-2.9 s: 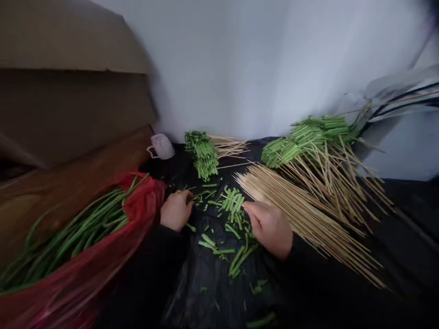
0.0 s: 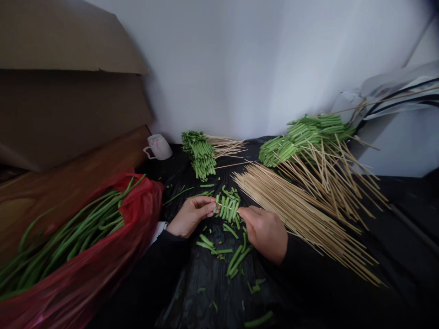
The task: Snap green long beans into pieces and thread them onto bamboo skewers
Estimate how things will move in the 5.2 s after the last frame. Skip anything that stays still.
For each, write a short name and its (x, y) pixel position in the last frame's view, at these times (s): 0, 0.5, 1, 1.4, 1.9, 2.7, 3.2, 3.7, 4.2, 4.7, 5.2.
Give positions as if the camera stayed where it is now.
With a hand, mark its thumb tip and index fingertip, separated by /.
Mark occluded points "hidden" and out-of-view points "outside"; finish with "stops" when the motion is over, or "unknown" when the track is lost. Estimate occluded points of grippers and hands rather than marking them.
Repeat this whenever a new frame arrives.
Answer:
bamboo skewer with green bean pieces: (230, 209) (229, 211) (234, 199) (232, 201) (230, 203) (231, 203) (234, 198) (235, 196) (233, 201) stops
green bean piece: (217, 201) (221, 207) (226, 195) (224, 197) (223, 199) (223, 199) (226, 195) (227, 194) (226, 197) stops
green bean piece: (207, 186) (207, 186) (207, 186) (207, 186) (207, 186) (207, 186) (210, 182) (212, 179) (217, 194) (219, 195) (219, 199)
left hand: (219, 206)/(218, 204) (222, 209)/(221, 205) (200, 195)/(203, 191) (195, 199)/(199, 199) (214, 198)/(213, 195) (212, 199)/(210, 194) (207, 191)/(211, 187) (215, 182)/(213, 181) (218, 194)/(218, 190) (220, 195)/(221, 194) (221, 198)/(220, 198)
right hand: (246, 215)/(238, 216) (245, 216)/(236, 218) (249, 206)/(241, 206) (247, 208)/(240, 209) (246, 210)/(238, 209) (247, 210)/(238, 210) (249, 207)/(241, 208) (251, 204)/(243, 205) (249, 208)/(240, 208) stops

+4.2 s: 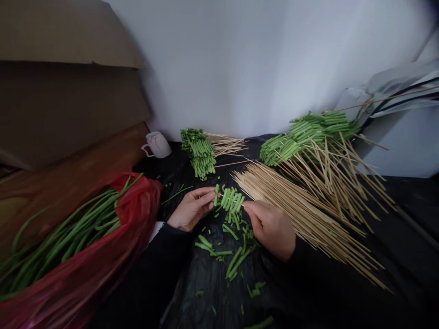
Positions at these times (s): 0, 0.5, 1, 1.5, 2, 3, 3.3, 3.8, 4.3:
green bean piece: (217, 195) (219, 196) (219, 200) (221, 205) (227, 192) (224, 196) (224, 197) hidden hidden
green bean piece: hidden hidden hidden hidden hidden (218, 191) (219, 192) (220, 197) (220, 203)
left hand: (218, 194)/(218, 190) (220, 195)/(221, 194) (221, 198)/(219, 198) (223, 203)/(221, 203) (204, 186)/(205, 184) (218, 194)/(218, 190) (220, 196)/(220, 192) (221, 197)/(221, 194) (222, 202)/(219, 200)

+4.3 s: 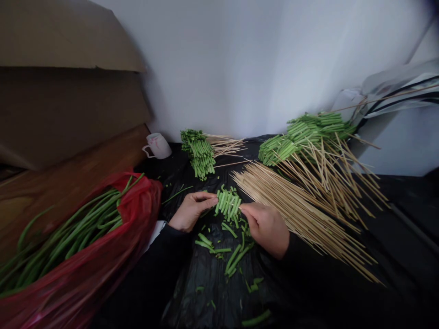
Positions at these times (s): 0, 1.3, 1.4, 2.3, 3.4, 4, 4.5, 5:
bamboo skewer with green bean pieces: (229, 205) (229, 201) (229, 203) (229, 206) (227, 200) (199, 142) stops
left hand: (221, 201)/(218, 199) (219, 194)/(222, 203) (220, 193)/(224, 205) (223, 196)/(223, 211) (221, 202)/(216, 202) (199, 141)/(193, 145) (194, 148)/(184, 145) (215, 179)/(214, 177)
right hand: (246, 211)/(237, 213) (245, 208)/(237, 209) (244, 210)/(236, 210) (247, 213)/(236, 214) (246, 206)/(238, 201) (252, 204)/(241, 188) (259, 193)/(251, 182) (258, 202)/(257, 203)

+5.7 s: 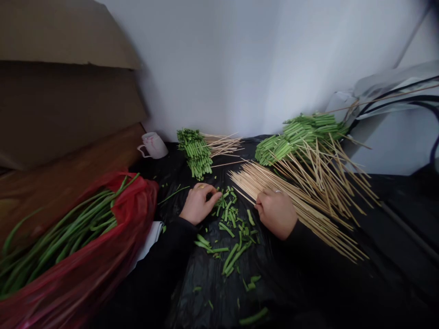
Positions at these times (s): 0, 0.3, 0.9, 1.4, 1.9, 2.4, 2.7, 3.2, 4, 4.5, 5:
bamboo skewer: (247, 197) (247, 198) (244, 197) (237, 193) (236, 197) stops
left hand: (219, 193)/(217, 197) (214, 190)/(214, 192) (218, 192)/(216, 194) (219, 191)/(215, 194) (217, 197)/(216, 197) (217, 197)/(216, 199) (211, 193)/(212, 191) (221, 192)/(219, 188) (219, 190)/(219, 187) (220, 193)/(220, 190) (220, 193)/(218, 190)
right hand: (257, 205)/(260, 206) (259, 203)/(260, 205) (255, 201)/(255, 204) (248, 199)/(246, 205) (246, 201)/(246, 206) (247, 202)/(244, 205) (247, 202)/(244, 206) (248, 204)/(241, 201) stops

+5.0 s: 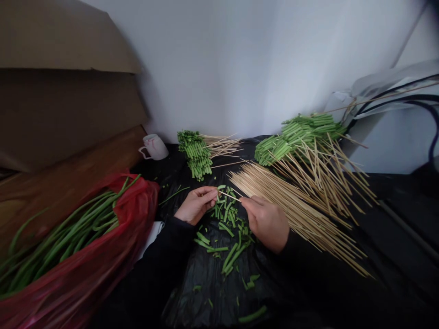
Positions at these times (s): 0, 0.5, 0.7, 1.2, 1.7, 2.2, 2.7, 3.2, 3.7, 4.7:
bamboo skewer: (233, 198) (234, 199) (233, 202) (239, 190) (237, 192) (234, 195) (233, 196) (233, 198) (234, 199) (238, 189)
curved green bean piece: (219, 188) (221, 189) (231, 196) (244, 190) (242, 193) (239, 195) (239, 196) (239, 198) (238, 198) (244, 190)
green bean piece: hidden hidden hidden hidden hidden (215, 191) (215, 190) (218, 192) (219, 192) (238, 193)
left hand: (219, 193)/(218, 191) (221, 194)/(219, 193) (231, 200)/(228, 198) (216, 192)/(214, 192) (220, 201)/(221, 202) (218, 190)/(217, 186) (218, 190)/(217, 187) (220, 193)/(219, 190) (221, 193)/(218, 192) (228, 215)/(223, 213)
right hand: (247, 205)/(238, 202) (248, 206)/(238, 203) (245, 207)/(237, 206) (253, 197)/(244, 194) (251, 199)/(243, 197) (247, 202)/(240, 199) (248, 203)/(240, 201) (247, 205)/(239, 203) (247, 206)/(239, 206) (253, 198)/(244, 197)

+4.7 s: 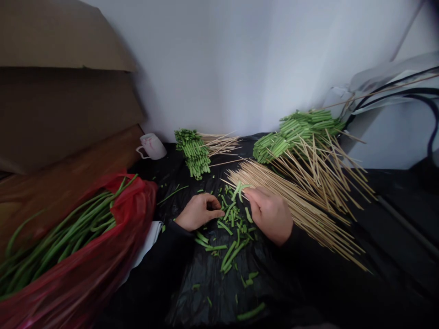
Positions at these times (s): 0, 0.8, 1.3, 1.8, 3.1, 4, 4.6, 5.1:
bamboo skewer: (236, 187) (234, 190) (234, 190) (234, 190) (233, 190) (230, 195) stops
curved green bean piece: (241, 188) (240, 190) (240, 190) (240, 190) (239, 191) (236, 195) stops
green bean piece: (236, 191) (234, 194) (234, 193) (234, 194) (234, 194) (231, 198) stops
left hand: (226, 213)/(221, 212) (213, 198)/(215, 194) (222, 209)/(221, 210) (224, 202)/(222, 200) (213, 191)/(212, 190) (214, 190)/(215, 187) (217, 193)/(216, 191) (216, 193)/(214, 192)
right hand: (250, 196)/(242, 196) (248, 198)/(240, 197) (248, 197)/(240, 196) (247, 198)/(239, 196) (248, 199)/(239, 197) (244, 203)/(236, 202) stops

